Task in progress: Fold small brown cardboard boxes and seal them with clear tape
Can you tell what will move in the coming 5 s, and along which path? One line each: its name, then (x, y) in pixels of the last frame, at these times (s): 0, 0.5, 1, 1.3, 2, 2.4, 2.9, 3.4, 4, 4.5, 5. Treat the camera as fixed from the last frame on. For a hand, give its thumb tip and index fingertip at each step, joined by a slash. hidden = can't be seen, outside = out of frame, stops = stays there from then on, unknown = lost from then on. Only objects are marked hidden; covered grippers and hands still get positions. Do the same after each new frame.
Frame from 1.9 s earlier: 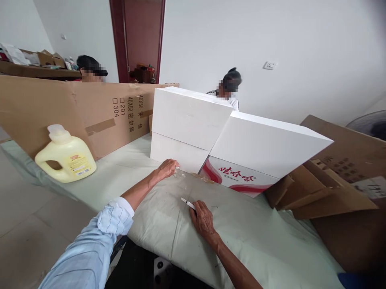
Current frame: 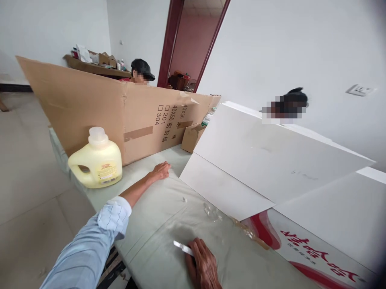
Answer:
small brown cardboard box: (193, 138) (193, 138) (192, 133) (176, 169) outside outside hidden hidden outside outside outside
white utility knife: (185, 249) (195, 247) (204, 245) (218, 285) outside hidden hidden hidden hidden outside hidden
piece of clear tape: hidden hidden hidden hidden (213, 239) (223, 277) outside outside outside outside outside

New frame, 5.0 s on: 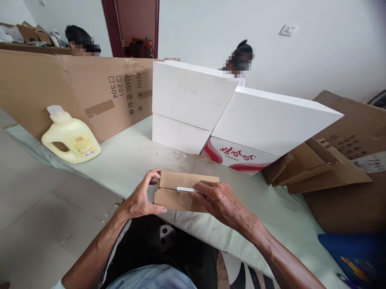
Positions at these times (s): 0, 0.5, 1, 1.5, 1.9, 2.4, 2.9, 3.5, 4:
white utility knife: (188, 189) (181, 185) (180, 181) (182, 182) (204, 182) (253, 186) (231, 207) (261, 226) (261, 226)
piece of clear tape: (186, 193) (186, 191) (186, 189) (184, 187) (188, 184) (181, 187) (183, 188) (180, 189) (178, 190)
left hand: (164, 209)/(160, 180) (164, 207)/(161, 184) (164, 205)/(162, 181) (163, 203)/(162, 181) (165, 197)/(162, 178) (166, 195)/(164, 173) (166, 195)/(167, 171) (171, 175)/(168, 166) (170, 170)/(168, 168)
right hand: (192, 191)/(199, 200) (191, 188)/(200, 198) (192, 184)/(200, 192) (192, 183)/(198, 191) (214, 179)/(218, 190) (250, 190)/(252, 196) (232, 208)/(231, 209) (197, 196)/(202, 181) (199, 194)/(205, 188)

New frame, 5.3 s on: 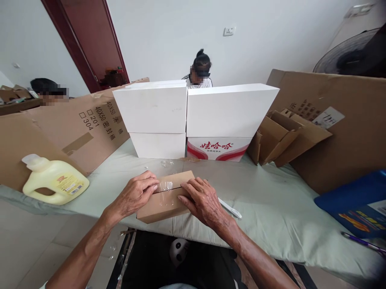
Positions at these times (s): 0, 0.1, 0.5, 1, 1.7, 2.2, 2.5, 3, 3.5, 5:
piece of clear tape: (166, 193) (166, 193) (168, 193) (168, 194) (168, 203) (165, 201) (166, 199) (166, 198) (166, 196) (164, 183)
left hand: (155, 184)/(161, 188) (158, 182)/(161, 187) (162, 181)/(161, 189) (161, 179)/(158, 185) (163, 169)/(162, 177) (162, 184)/(164, 191) (167, 189)/(166, 196) (167, 189)/(168, 191) (165, 185)/(164, 191) (167, 180)/(164, 181)
right hand: (179, 194)/(183, 193) (179, 194)/(183, 193) (180, 194)/(183, 194) (180, 195)/(182, 194) (180, 195)/(181, 194) (180, 194)/(179, 192) (181, 190)/(180, 192) (181, 188)/(179, 191) (181, 188)/(179, 191) (177, 186)/(175, 181)

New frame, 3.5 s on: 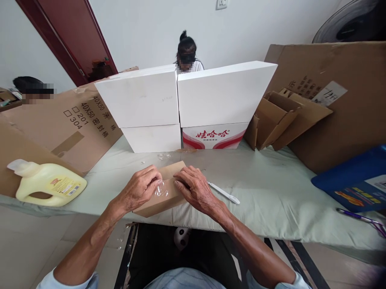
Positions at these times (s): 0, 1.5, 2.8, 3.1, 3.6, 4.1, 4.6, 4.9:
piece of clear tape: (160, 190) (157, 178) (165, 170) (165, 170) (151, 171) (160, 174) (165, 182) hidden
left hand: (160, 179)/(159, 186) (159, 175)/(157, 176) (163, 167)/(170, 168) (163, 167)/(170, 169) (154, 171)/(154, 171) (158, 172)/(164, 176) (164, 178)/(160, 186) (167, 175)/(158, 179)
right hand: (176, 181)/(175, 183) (170, 179)/(168, 174) (164, 166)/(161, 175) (164, 170)/(159, 175) (176, 163)/(175, 173) (158, 175)/(157, 181) (164, 177)/(157, 191) (167, 173)/(154, 177)

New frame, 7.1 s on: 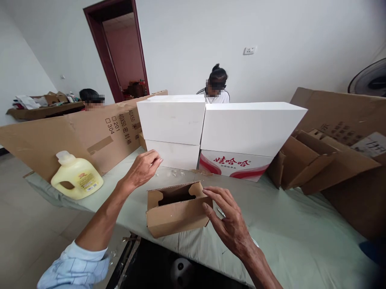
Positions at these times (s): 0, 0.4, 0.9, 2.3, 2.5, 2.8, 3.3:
left hand: (160, 159)/(158, 167) (159, 204)/(167, 199) (165, 205)/(170, 202) (168, 204)/(174, 201) unknown
right hand: (206, 202)/(201, 192) (200, 210)/(199, 212) (194, 223)/(193, 214) (194, 218)/(195, 213) (194, 218)/(194, 213) (193, 219)/(196, 215) (206, 213)/(211, 196)

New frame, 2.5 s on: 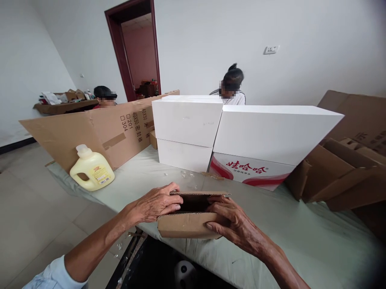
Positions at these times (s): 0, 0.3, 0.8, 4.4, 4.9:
small brown cardboard box: (192, 215) (191, 215) (199, 216) outside (366, 170)
right hand: (206, 223)/(206, 217) (207, 224)/(209, 220) (220, 220)/(226, 202) outside (353, 190)/(366, 191)

